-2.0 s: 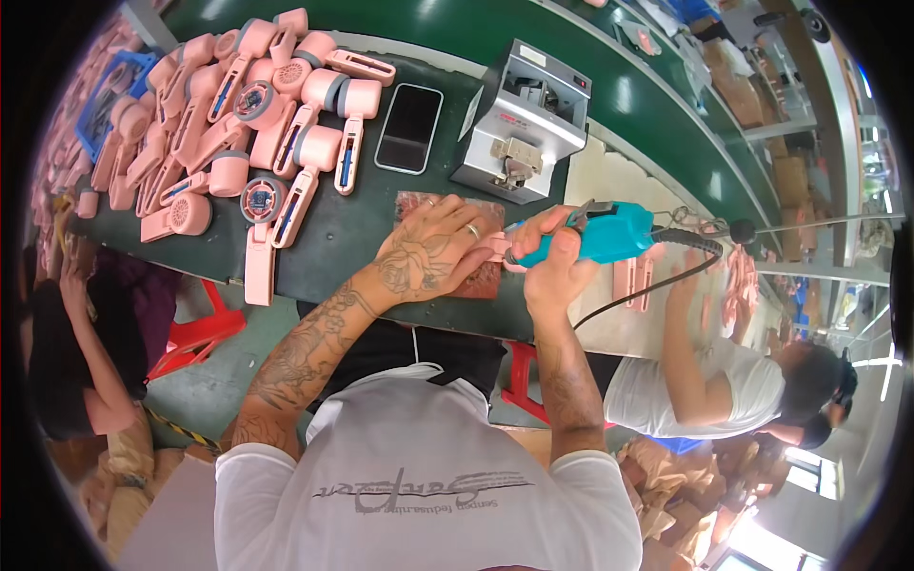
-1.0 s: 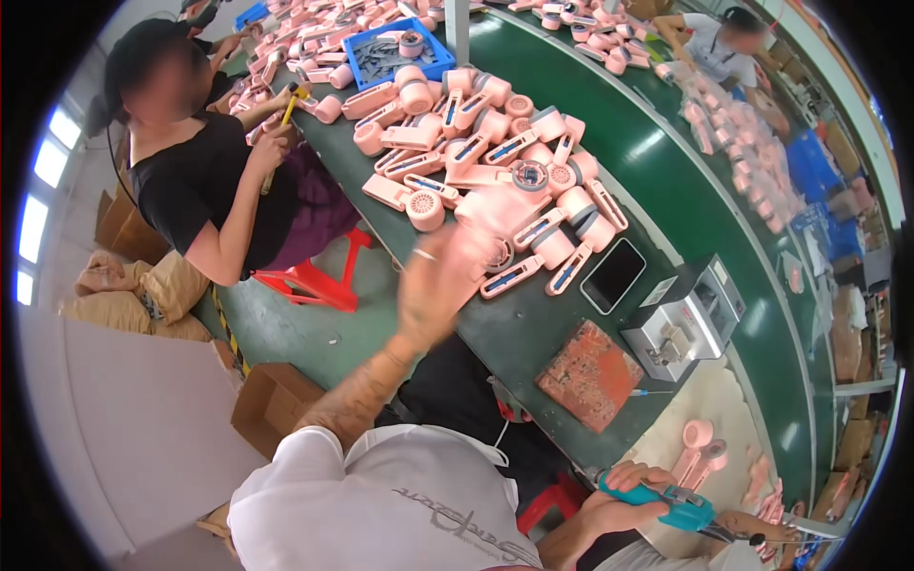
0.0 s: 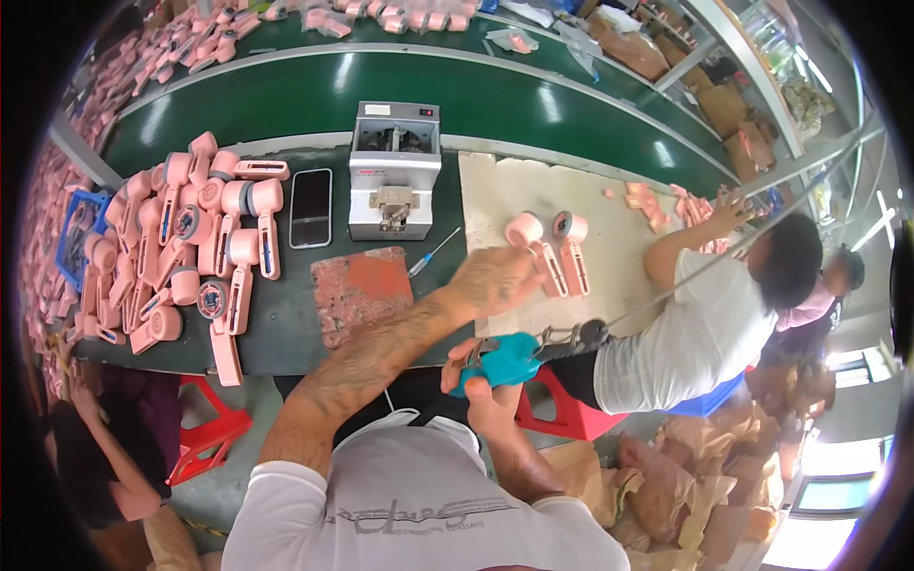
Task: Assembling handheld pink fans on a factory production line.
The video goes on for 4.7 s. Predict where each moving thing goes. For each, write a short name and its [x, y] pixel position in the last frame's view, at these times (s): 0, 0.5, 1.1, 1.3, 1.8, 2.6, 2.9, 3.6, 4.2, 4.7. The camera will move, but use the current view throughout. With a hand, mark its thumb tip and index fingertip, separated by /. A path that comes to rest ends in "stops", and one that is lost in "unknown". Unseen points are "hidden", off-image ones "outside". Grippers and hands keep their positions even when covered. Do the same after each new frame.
teal electric screwdriver: [500, 361] [523, 341] [510, 287] [507, 263] [478, 214] [433, 168] [453, 200] [441, 210] [432, 156] [463, 234]
pink handheld fan: [536, 248] [501, 247] [406, 283] [404, 297] [403, 310] [390, 284] [394, 285] [387, 285] [398, 283] [396, 283]
left hand: [537, 282]/[528, 255] [495, 256]/[485, 239] [405, 306]/[403, 283] [406, 310]/[398, 285] [410, 325]/[402, 309] [403, 302]/[394, 269] [404, 305]/[395, 272] [399, 304]/[380, 277] [397, 295]/[397, 277] [395, 296]/[392, 273]
right hand: [473, 384]/[456, 349] [494, 360]/[481, 333] [476, 296]/[462, 280] [480, 276]/[455, 236] [453, 225]/[436, 197] [397, 168]/[395, 177] [414, 204]/[410, 202] [399, 217]/[402, 225] [401, 157]/[399, 168] [424, 240]/[421, 230]

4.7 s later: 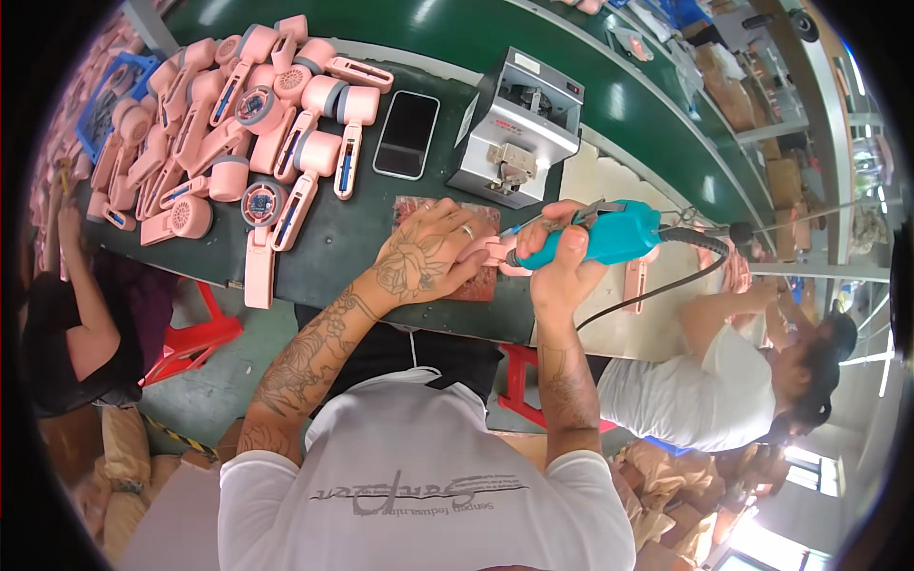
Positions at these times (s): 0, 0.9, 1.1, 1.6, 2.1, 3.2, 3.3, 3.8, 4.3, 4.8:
teal electric screwdriver: [600, 236] [627, 300] [622, 342] [593, 331] [582, 327] [616, 367] [617, 363] [635, 270] [592, 147] [600, 204]
pink handheld fan: [493, 250] [501, 274] [294, 149] [155, 177] [228, 244] [209, 237] [209, 237] [209, 237] [209, 237] hidden
pink handheld fan: [638, 274] [638, 274] [638, 274] [638, 274] [638, 274] [614, 258] [613, 265] [498, 258] stops
left hand: [479, 260]/[479, 234] [472, 281]/[488, 273] [258, 194]/[255, 173] [153, 212]/[134, 199] [216, 283]/[207, 260] [608, 259]/[599, 245] [602, 266]/[598, 253] [472, 252]/[476, 242] [487, 269]/[485, 238] [484, 268]/[480, 236]
right hand: [567, 228]/[549, 210] [631, 301]/[590, 271] [631, 353]/[591, 313] [593, 335]/[561, 302] [582, 338]/[549, 303] [587, 375]/[574, 344] [592, 367]/[579, 339] [625, 273]/[578, 227] [565, 130]/[548, 131] [565, 190]/[546, 182]

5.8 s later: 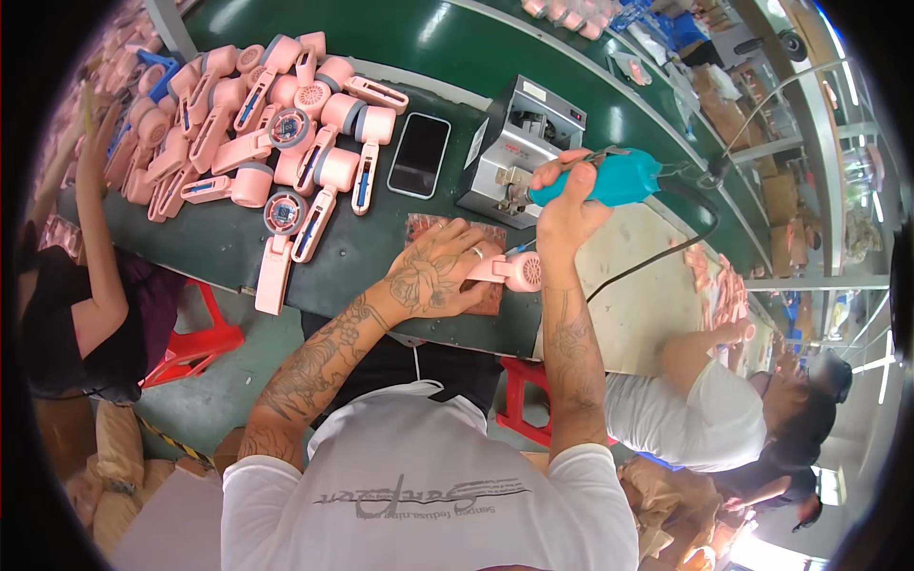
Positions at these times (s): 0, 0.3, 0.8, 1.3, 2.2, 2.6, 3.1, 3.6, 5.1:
teal electric screwdriver: [606, 178] [589, 172] [603, 255] [598, 255] [628, 318] [603, 279] [580, 224] stops
pink handheld fan: [501, 270] [501, 268] [502, 270] [505, 266] [157, 241] [148, 205] [127, 216] stops
left hand: [483, 287]/[490, 252] [471, 287]/[485, 251] [480, 276]/[491, 249] [484, 271]/[499, 249] [173, 258]/[154, 248] [167, 212]/[148, 200] [393, 265]/[390, 242] [393, 268]/[388, 254] [451, 427]/[458, 383]
right hand: [577, 162]/[563, 159] [560, 161]/[548, 165] [578, 252]/[553, 231] [566, 250]/[547, 248] [640, 304]/[611, 282] [556, 281]/[579, 253] [739, 373]/[760, 348] unknown

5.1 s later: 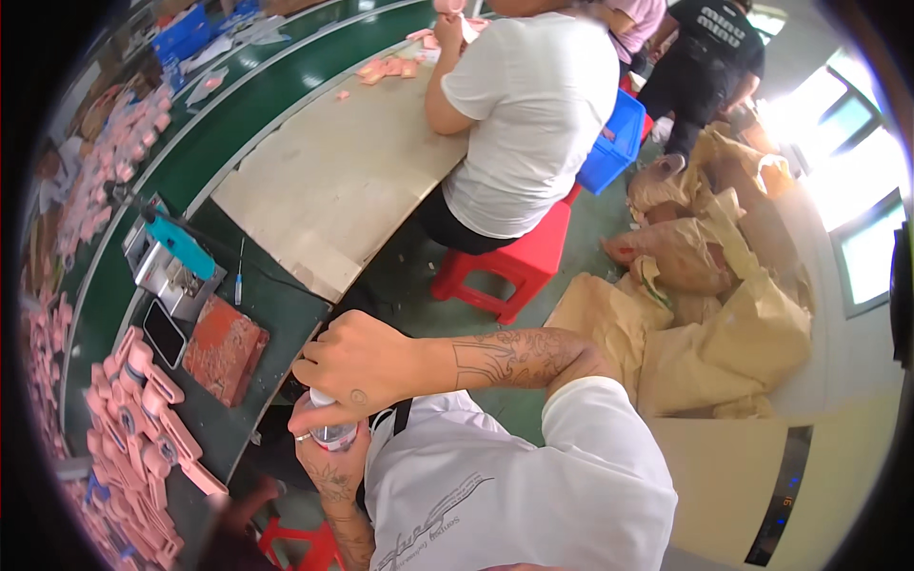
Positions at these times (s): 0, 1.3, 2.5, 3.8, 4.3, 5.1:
clear plastic water bottle: [331, 425] [262, 467] [101, 504] [129, 519] [274, 453] [298, 428]
white bottle cap: [321, 395] [263, 300] [264, 293] [264, 294] [260, 303] [268, 312]
left hand: [363, 420]/[314, 395] [290, 472]/[222, 434] unknown
right hand: [305, 415]/[335, 376] [267, 309]/[255, 292] [264, 305]/[258, 285] [264, 307]/[257, 289] [263, 315]/[253, 294] [267, 326]/[260, 305]

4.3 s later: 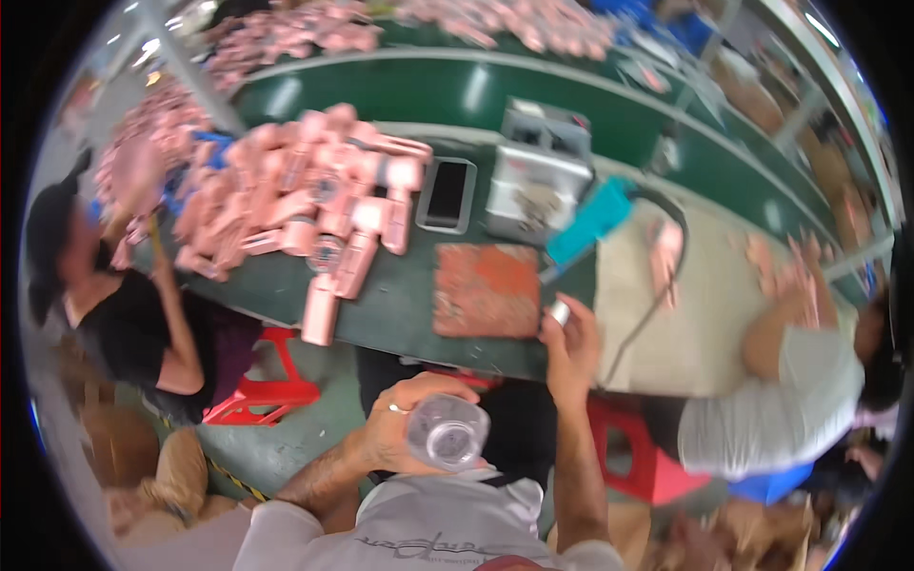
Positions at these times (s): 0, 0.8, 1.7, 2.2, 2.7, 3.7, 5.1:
clear plastic water bottle: [446, 431] [471, 425] [474, 442] [496, 440] outside hidden [472, 416]
white bottle cap: [558, 311] [554, 325] [554, 321] [555, 318] hidden hidden [518, 405]
left hand: [476, 465]/[464, 393] [492, 466]/[486, 393] [482, 493]/[495, 407] [504, 471]/[536, 377] [521, 527]/outside unknown
right hand: [550, 321]/[562, 298] [541, 331]/[555, 311] [542, 331]/[555, 309] [545, 323]/[557, 306] [543, 315]/[554, 301] [551, 311]/[563, 297] [512, 430]/[506, 373]

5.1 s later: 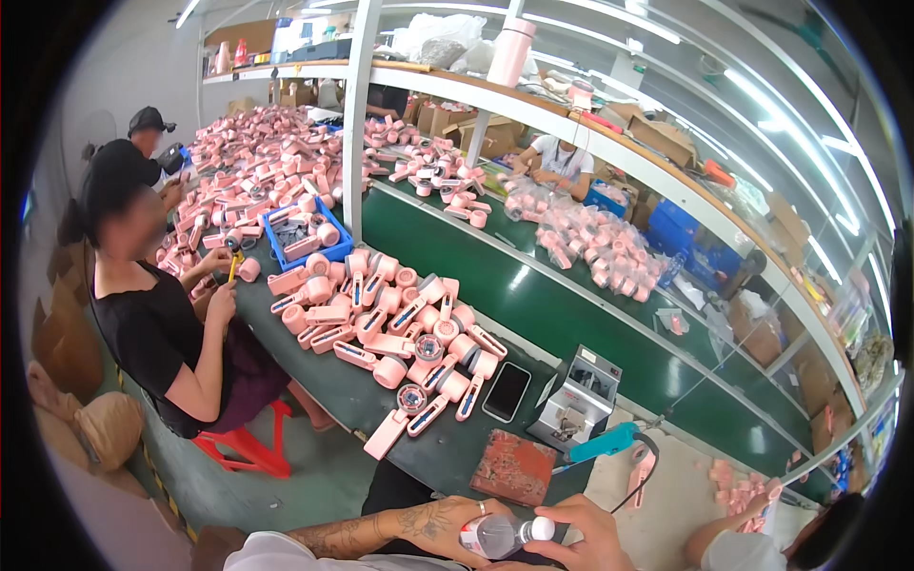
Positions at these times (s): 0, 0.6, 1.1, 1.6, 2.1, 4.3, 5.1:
clear plastic water bottle: [494, 535] [477, 531] [483, 530] [488, 493] [519, 406] hidden hidden
white bottle cap: [541, 528] [518, 521] [523, 522] [519, 472] [554, 339] hidden hidden
left hand: [489, 570]/[512, 522] [467, 560]/[493, 526] [472, 564]/[491, 526] [492, 531]/[494, 481] [464, 470]/[437, 397] [460, 479]/[465, 464] [448, 472]/[450, 464]
right hand: [529, 544]/[542, 508] [506, 538]/[524, 513] [503, 542]/[533, 514] [500, 526]/[519, 475] [486, 465]/[512, 397] [634, 178]/[678, 176] [522, 508]/[526, 523]

